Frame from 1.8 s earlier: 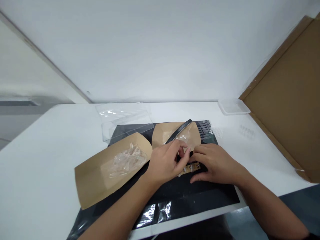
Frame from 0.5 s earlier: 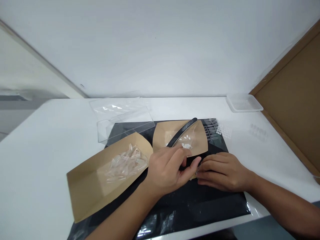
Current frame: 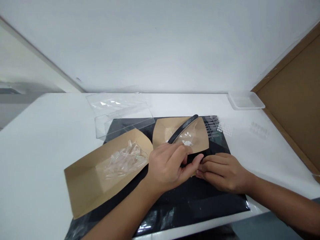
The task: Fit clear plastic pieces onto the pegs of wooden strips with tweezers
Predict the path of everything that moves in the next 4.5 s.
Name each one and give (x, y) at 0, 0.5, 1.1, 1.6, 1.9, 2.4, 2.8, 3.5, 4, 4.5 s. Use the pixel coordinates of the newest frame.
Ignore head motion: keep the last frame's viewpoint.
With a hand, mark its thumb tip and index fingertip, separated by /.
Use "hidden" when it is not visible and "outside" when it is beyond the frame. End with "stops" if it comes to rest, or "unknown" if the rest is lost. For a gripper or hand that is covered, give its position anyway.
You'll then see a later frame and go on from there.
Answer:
left hand: (199, 155)/(191, 156) (191, 145)/(184, 146) (193, 176)/(185, 145) (196, 184)/(186, 146) (189, 144)/(185, 150) (188, 140)/(191, 139) (190, 142)/(195, 144) (180, 138)/(191, 130) (190, 142)/(187, 152) (183, 139)/(195, 135)
right hand: (200, 174)/(202, 175) (201, 172)/(204, 177) (201, 173)/(202, 175) (202, 182)/(201, 174) (220, 146)/(219, 145) (250, 116)/(246, 102) (237, 120)/(239, 104) (247, 117)/(252, 102) (241, 122)/(248, 104) unknown

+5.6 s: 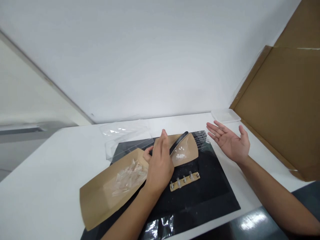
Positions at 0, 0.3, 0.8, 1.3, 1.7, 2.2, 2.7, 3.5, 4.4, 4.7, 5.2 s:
clear plastic nail tip: hidden hidden hidden hidden hidden hidden hidden (119, 176) (202, 151) (197, 152) (201, 147)
left hand: (167, 150)/(170, 132) (172, 149)/(179, 144) (176, 151)/(184, 143) (168, 160)/(184, 138) (179, 157)/(188, 142) (161, 156)/(170, 137) (132, 182)/(132, 179) (118, 180)/(120, 180) (205, 152)/(199, 153) (200, 154)/(197, 153) (189, 147)/(191, 146)
right hand: (238, 128)/(212, 120) (239, 127)/(209, 123) (229, 137)/(205, 136) (206, 148)/(204, 150) (214, 142)/(203, 136) (212, 145)/(221, 122) (212, 145)/(221, 123) (210, 145)/(218, 125) (204, 153)/(203, 149) (200, 153)/(198, 151) (204, 149)/(202, 148)

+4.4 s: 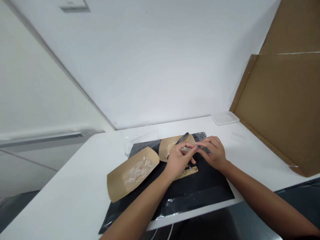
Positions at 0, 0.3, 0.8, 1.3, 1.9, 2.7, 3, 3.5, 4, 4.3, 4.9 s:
black curved nail file: (181, 139) (181, 139) (181, 139) (179, 142) (182, 143) (184, 138) (183, 133) (185, 138) (188, 141) stops
clear plastic nail tip: (195, 146) (192, 147) (195, 142) (201, 137) (200, 135) (196, 144) (198, 143) (187, 139) (188, 140) (188, 140) (187, 144)
left hand: (198, 146)/(195, 148) (194, 148)/(193, 149) (185, 142)/(187, 142) (178, 147)/(175, 147) (176, 149)/(176, 151) (177, 144)/(177, 145) (183, 144)/(179, 139) (180, 142)/(182, 143) (185, 146)/(187, 142) (185, 144)/(187, 151) (184, 147)/(187, 152)
right hand: (197, 148)/(196, 144) (195, 148)/(193, 146) (198, 145)/(196, 143) (202, 136)/(201, 138) (201, 139)/(200, 135) (198, 144)/(198, 145) (199, 143)/(199, 145) (189, 138)/(189, 141) (190, 141)/(191, 143) (190, 140)/(191, 142) (189, 142)/(189, 146)

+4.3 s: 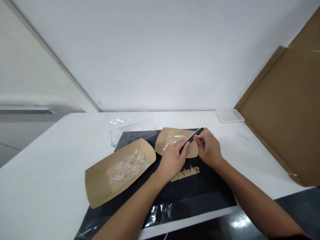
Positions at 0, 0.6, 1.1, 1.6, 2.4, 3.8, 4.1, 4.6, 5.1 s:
clear plastic nail tip: (194, 138) (191, 141) (188, 142) (188, 142) (193, 136) (193, 139) (192, 139) (194, 142) (195, 138)
left hand: (190, 143)/(191, 150) (189, 145)/(190, 151) (187, 144)/(189, 148) (186, 144)/(188, 144) (186, 145)/(188, 142) (188, 144)/(188, 136) (188, 144)/(190, 135) (188, 144)/(189, 137) (191, 146)/(192, 155)

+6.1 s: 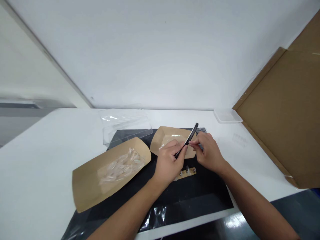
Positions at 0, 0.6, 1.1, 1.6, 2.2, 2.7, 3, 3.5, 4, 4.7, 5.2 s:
black curved nail file: (188, 140) (180, 132) (180, 134) (177, 137) stops
clear plastic nail tip: (189, 143) (194, 137) (191, 141) (190, 146) (193, 150) (195, 151) (188, 145) (191, 150) (194, 155) stops
left hand: (188, 145)/(188, 155) (178, 140)/(179, 132) (179, 141)/(179, 135) (191, 144)/(192, 143) (195, 148)/(187, 144) (197, 150)/(190, 152) (190, 144)/(193, 152) (186, 148)/(192, 151) (193, 152)/(192, 158) stops
right hand: (193, 141)/(194, 146) (196, 138)/(196, 138) (193, 142)/(194, 141) (191, 149)/(195, 151) (192, 160)/(195, 149) (193, 159)/(195, 150) (197, 164)/(194, 155) (195, 176)/(197, 166) (193, 172)/(196, 168) (194, 178)/(195, 164) (197, 170)/(201, 176)

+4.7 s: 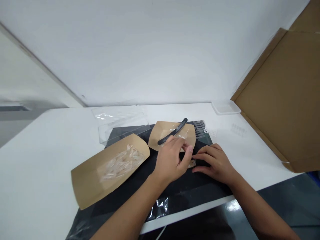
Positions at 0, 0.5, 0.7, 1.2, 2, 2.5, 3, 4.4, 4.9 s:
clear plastic nail tip: (191, 148) (191, 148) (191, 147) (193, 153) (195, 161) (192, 162) (191, 161) (191, 161) hidden
left hand: (191, 146)/(190, 151) (191, 146)/(189, 151) (190, 146)/(188, 150) (190, 145)/(189, 151) (196, 162)/(194, 158) (190, 166)/(189, 164) (187, 165)/(191, 164) (192, 163)/(190, 159) (192, 151)/(191, 153)
right hand: (193, 171)/(193, 157) (196, 163)/(199, 168) (196, 163)/(200, 169) (195, 163)/(199, 167) (195, 164)/(197, 162) (196, 164)/(195, 153) (196, 164)/(195, 156) (196, 164)/(195, 157) (196, 167)/(197, 154)

